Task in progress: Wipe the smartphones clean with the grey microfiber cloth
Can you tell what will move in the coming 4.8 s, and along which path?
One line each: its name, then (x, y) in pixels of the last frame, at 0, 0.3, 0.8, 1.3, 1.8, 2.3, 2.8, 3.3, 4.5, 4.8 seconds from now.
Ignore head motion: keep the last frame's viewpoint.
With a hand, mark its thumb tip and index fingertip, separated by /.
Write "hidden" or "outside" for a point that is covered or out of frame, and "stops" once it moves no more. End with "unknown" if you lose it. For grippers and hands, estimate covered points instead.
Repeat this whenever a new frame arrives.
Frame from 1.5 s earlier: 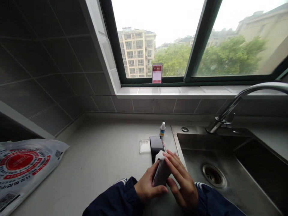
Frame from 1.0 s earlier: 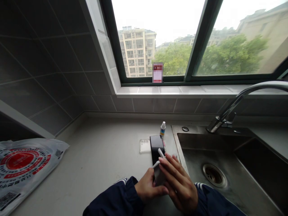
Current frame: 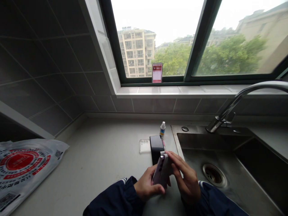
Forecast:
lilac smartphone: (161, 172) (158, 169) (149, 158) (143, 156) (146, 154) (146, 154) (146, 155) (147, 156) (151, 161) (149, 160)
grey microfiber cloth: (165, 156) (165, 164) (162, 160) (160, 162) (163, 171) stops
small white spray bottle: (162, 129) (162, 129) (162, 129) (162, 129) (162, 129) (162, 129) (166, 128) hidden (166, 157) (172, 152)
left hand: (164, 191)/(170, 174) (155, 175)/(167, 167) (138, 149)/(157, 150) (135, 150)/(150, 150) (138, 146)/(148, 143) (135, 145)/(148, 142) (135, 144)/(149, 143) (137, 147)/(147, 141) (142, 149)/(149, 142) (140, 148)/(149, 140)
right hand: (175, 166)/(169, 154) (170, 161)/(166, 154) (168, 164)/(163, 158) (169, 164)/(163, 159) (174, 157)/(169, 154) (164, 133)/(167, 126) (164, 128)/(166, 124) unknown

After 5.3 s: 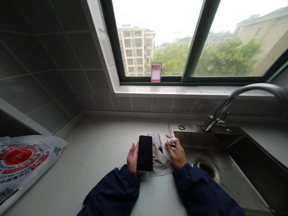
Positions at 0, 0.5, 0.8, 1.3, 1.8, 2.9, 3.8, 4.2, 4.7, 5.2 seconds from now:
lilac smartphone: (145, 153) (145, 153) (144, 153) (145, 153) (145, 154) (147, 158) (150, 162) (146, 157) stops
grey microfiber cloth: (161, 163) (161, 163) (159, 162) (160, 160) (163, 161) (171, 157) (168, 160) (164, 153) (166, 156) (166, 151)
left hand: (136, 143)/(147, 138) (135, 143)/(146, 138) (135, 143)/(146, 138) (135, 143)/(145, 137) (135, 142)/(145, 137) (139, 144)/(155, 144) (145, 150)/(158, 157) (140, 146)/(154, 151) (138, 145)/(152, 148) (138, 145)/(153, 147)
right hand: (167, 143)/(168, 137) (169, 144)/(174, 134) (160, 169)/(161, 166) (161, 164)/(159, 166) (165, 163)/(166, 163) (175, 148)/(168, 147) unknown

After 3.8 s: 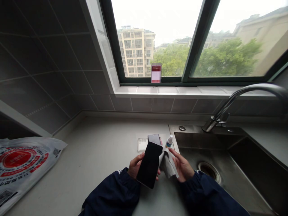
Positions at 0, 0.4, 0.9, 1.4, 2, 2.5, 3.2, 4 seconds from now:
lilac smartphone: (150, 164) (146, 159) (145, 158) (145, 157) (145, 157) (149, 164) (146, 158) (153, 171)
grey microfiber cloth: (168, 163) (163, 156) (165, 158) (165, 153) (160, 149) (163, 155) (172, 171) (176, 171)
left hand: (145, 152)/(159, 159) (140, 148)/(155, 152) (138, 147)/(152, 149) (138, 147)/(153, 149) (138, 147)/(152, 149) (143, 153)/(159, 159) (141, 148)/(155, 146) (148, 159)/(163, 171)

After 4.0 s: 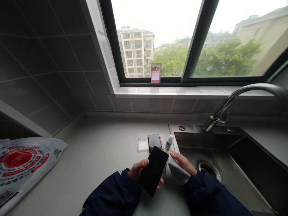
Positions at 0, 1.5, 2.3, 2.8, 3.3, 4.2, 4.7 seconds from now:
lilac smartphone: (153, 170) (145, 160) (146, 160) (149, 166) (149, 168) (146, 162) (146, 161)
grey microfiber cloth: (176, 170) (168, 162) (170, 153) (160, 155) (155, 155) (147, 171) (147, 171)
left hand: (149, 159)/(163, 170) (137, 148)/(154, 149) (138, 143)/(157, 152) (143, 147)/(159, 155) (142, 146)/(156, 146) (133, 144)/(152, 145) (132, 146)/(148, 143)
right hand: (171, 151)/(161, 154) (172, 154)/(160, 148) (170, 163)/(164, 147) (164, 167)/(158, 150) (160, 173)/(152, 154) (154, 202)/(139, 177) (150, 201)/(137, 175)

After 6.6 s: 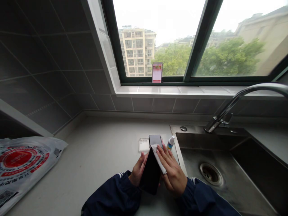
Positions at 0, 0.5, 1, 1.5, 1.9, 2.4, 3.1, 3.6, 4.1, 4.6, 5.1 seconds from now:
lilac smartphone: (152, 170) (146, 161) (142, 159) (143, 159) (150, 166) (151, 169) (151, 170) (152, 172) (155, 177) (150, 167) (146, 162)
grey microfiber cloth: (159, 158) (149, 164) (144, 171) (144, 171) (148, 166) (153, 160) (152, 164) (153, 161) (156, 158) (151, 162) (148, 166)
left hand: (144, 151)/(157, 147) (135, 146)/(147, 141) (129, 145)/(141, 140) (131, 147)/(143, 141) (137, 154)/(155, 155) (141, 150)/(158, 153) (139, 148)/(160, 153) (141, 154)/(158, 152) (148, 162)/(161, 154) (140, 153)/(156, 148) (134, 149)/(147, 143)
right hand: (163, 171)/(158, 152) (155, 187)/(145, 164) (148, 202)/(136, 174) (145, 202)/(136, 172) unknown

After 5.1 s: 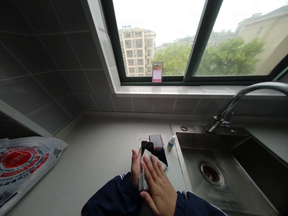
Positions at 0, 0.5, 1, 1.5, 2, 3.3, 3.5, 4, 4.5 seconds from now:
lilac smartphone: (147, 162) (146, 159) (153, 169) (148, 161) (144, 158) (157, 174) (157, 174) (153, 168) (157, 173)
grey microfiber cloth: (149, 166) (146, 171) (152, 164) (152, 165) (148, 171) (157, 162) (161, 166) (159, 166) (164, 169)
left hand: (134, 148)/(148, 142) (133, 148)/(148, 145) (144, 155)/(157, 150) (136, 150)/(151, 142) (130, 145)/(146, 140) (153, 165)/(161, 153) (154, 166)/(159, 150) (144, 156)/(153, 145) (150, 157)/(162, 150)
right hand: (141, 194)/(142, 165) (139, 206)/(140, 169) (147, 180)/(150, 154) (149, 184)/(152, 155) (142, 211)/(141, 170) (163, 163)/(161, 147) (168, 159)/(163, 149) (162, 163)/(164, 147) (167, 157)/(165, 146)

